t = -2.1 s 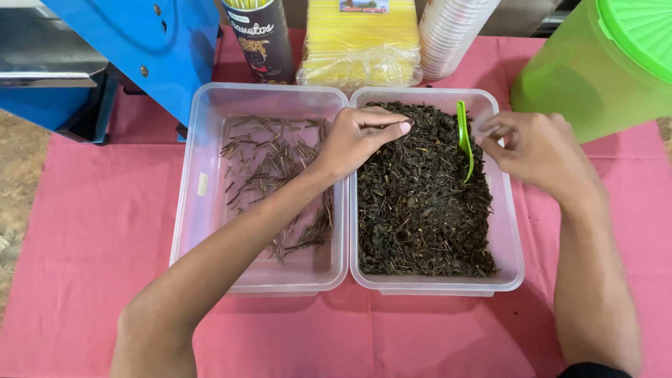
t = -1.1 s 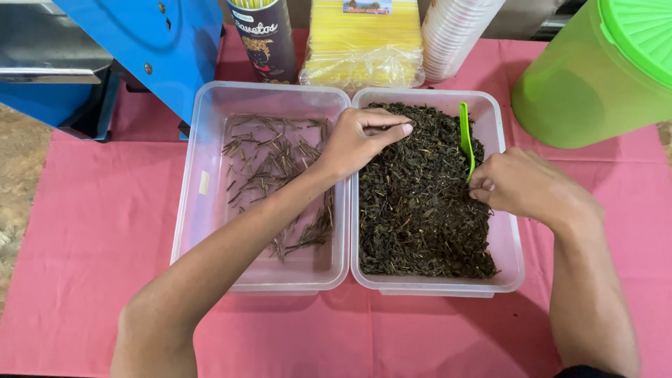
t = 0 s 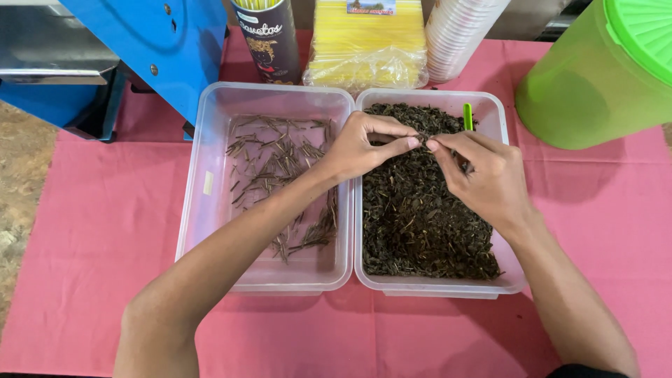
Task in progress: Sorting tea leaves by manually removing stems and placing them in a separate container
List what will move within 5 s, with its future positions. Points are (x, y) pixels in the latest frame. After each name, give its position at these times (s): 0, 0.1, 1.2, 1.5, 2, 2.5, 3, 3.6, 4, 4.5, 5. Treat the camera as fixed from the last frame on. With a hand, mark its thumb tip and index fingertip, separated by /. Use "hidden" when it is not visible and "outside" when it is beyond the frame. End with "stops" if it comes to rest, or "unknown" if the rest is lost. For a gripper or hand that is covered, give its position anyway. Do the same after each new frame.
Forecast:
thin brown tea stem: (424, 140) (422, 140) (417, 153) (417, 147) (421, 140) (421, 148) (420, 152) (418, 147) (422, 144) (420, 142) (427, 143)
left hand: (416, 142)/(424, 130) (416, 144)/(424, 133) (414, 145)/(423, 138) (414, 140)/(422, 132) (416, 139)/(423, 130) (419, 147)/(425, 137) (419, 149)/(426, 142) (417, 152)/(429, 141) (419, 148)/(429, 140) (420, 145)/(427, 143) (421, 142)/(427, 147)
right hand: (436, 141)/(432, 142) (435, 142)/(430, 145) (425, 163)/(419, 167) (425, 156)/(421, 158) (430, 145)/(424, 143) (425, 149)/(422, 153) (424, 155)/(420, 155) (430, 149)/(417, 137) (430, 144)/(424, 141) (432, 146)/(425, 141) (438, 143)/(429, 141)

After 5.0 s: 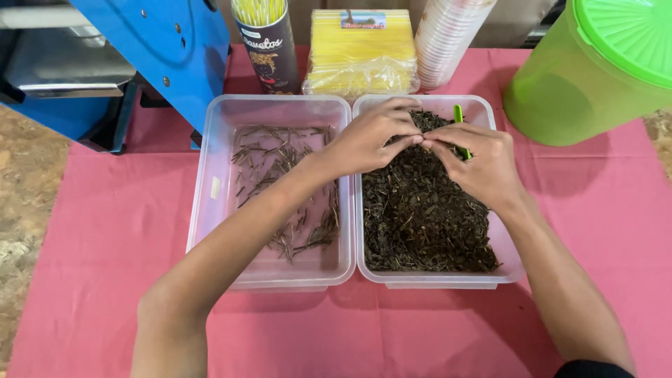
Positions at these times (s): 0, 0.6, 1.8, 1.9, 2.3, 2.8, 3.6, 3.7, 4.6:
small green plastic scoop: (459, 118) (459, 118) (459, 118) (459, 118) (459, 118) (459, 118) (460, 132) (463, 131) (476, 112)
thin brown tea stem: (422, 139) (336, 147) hidden hidden hidden hidden hidden hidden hidden
left hand: (416, 138)/(422, 143) (338, 160)/(341, 159) (397, 162)/(396, 155) (402, 149)/(402, 146) (397, 120)/(415, 104) (411, 100)/(435, 88) (413, 128)/(429, 124) (416, 128)/(429, 125) (420, 132)/(437, 119)
right hand: (432, 137)/(424, 135) (347, 151)/(338, 148) (412, 169)/(412, 155) (431, 155)/(427, 147) (457, 122)/(442, 114) (437, 118)/(417, 113) (465, 128)/(460, 126) (468, 127)/(464, 124) (480, 104)/(484, 112)

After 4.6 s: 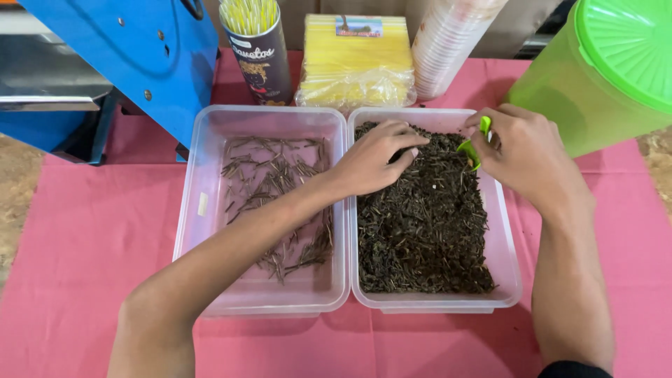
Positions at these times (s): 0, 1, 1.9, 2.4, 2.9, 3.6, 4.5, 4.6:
small green plastic scoop: (472, 148) (451, 138) (467, 142) (469, 141) (472, 138) (475, 156) (404, 235) (404, 235)
left hand: (414, 154)/(431, 141) (416, 118)/(425, 109) (433, 213)/(441, 194) (422, 201)/(434, 198) (426, 195)/(427, 194) (413, 142)/(411, 134) stops
right hand: (475, 129)/(479, 137) (439, 142)/(430, 136) (459, 151)/(468, 146) (456, 156)/(466, 141) (464, 144)/(461, 135) (460, 145)/(454, 116) (406, 247)/(382, 247) (408, 243)/(384, 244)

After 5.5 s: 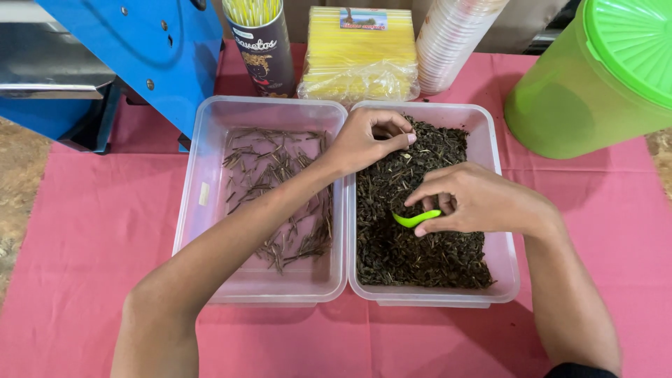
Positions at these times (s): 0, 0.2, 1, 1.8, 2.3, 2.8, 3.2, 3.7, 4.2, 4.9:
left hand: (414, 139)/(418, 132) (411, 137)/(417, 131) (409, 131)/(417, 122) (409, 136)/(419, 123) (410, 135)/(415, 125) (403, 128)/(409, 120) (407, 130)/(410, 116) (407, 133)/(409, 117) (407, 141)/(409, 124) (412, 150)/(416, 138)
right hand: (415, 230)/(407, 211) (426, 259)/(408, 217) (420, 163)/(417, 159) (429, 142)/(422, 134) (429, 148)/(425, 142) (431, 158)/(423, 150) (412, 180)/(407, 171) (432, 150)/(427, 144) (430, 139)/(429, 134) (423, 140)/(416, 135)

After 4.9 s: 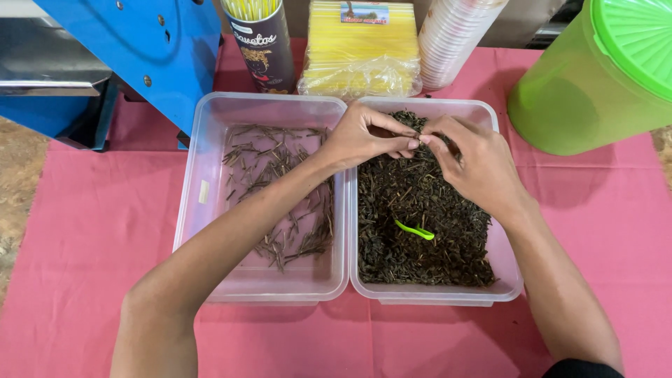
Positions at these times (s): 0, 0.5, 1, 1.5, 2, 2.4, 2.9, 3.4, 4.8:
right hand: (428, 137)/(420, 132) (427, 135)/(422, 133) (428, 136)/(422, 137) (425, 133)/(423, 137) (429, 148)/(430, 132) (426, 165)/(423, 158) (436, 152)/(435, 141) (429, 138)/(419, 137) (425, 139)/(416, 137)

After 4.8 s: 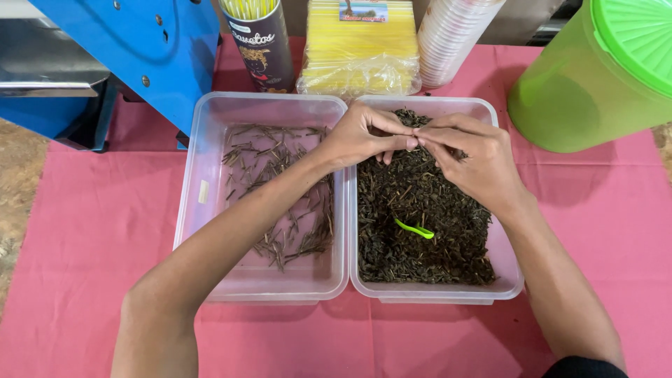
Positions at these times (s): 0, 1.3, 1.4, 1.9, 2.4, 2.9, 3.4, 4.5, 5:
left hand: (416, 146)/(422, 133) (415, 143)/(424, 137) (415, 144)/(424, 138) (417, 139)/(420, 133) (413, 139)/(419, 139) (413, 142)/(419, 136) (411, 142)/(419, 136) (409, 143)/(425, 127) (403, 135)/(418, 127)

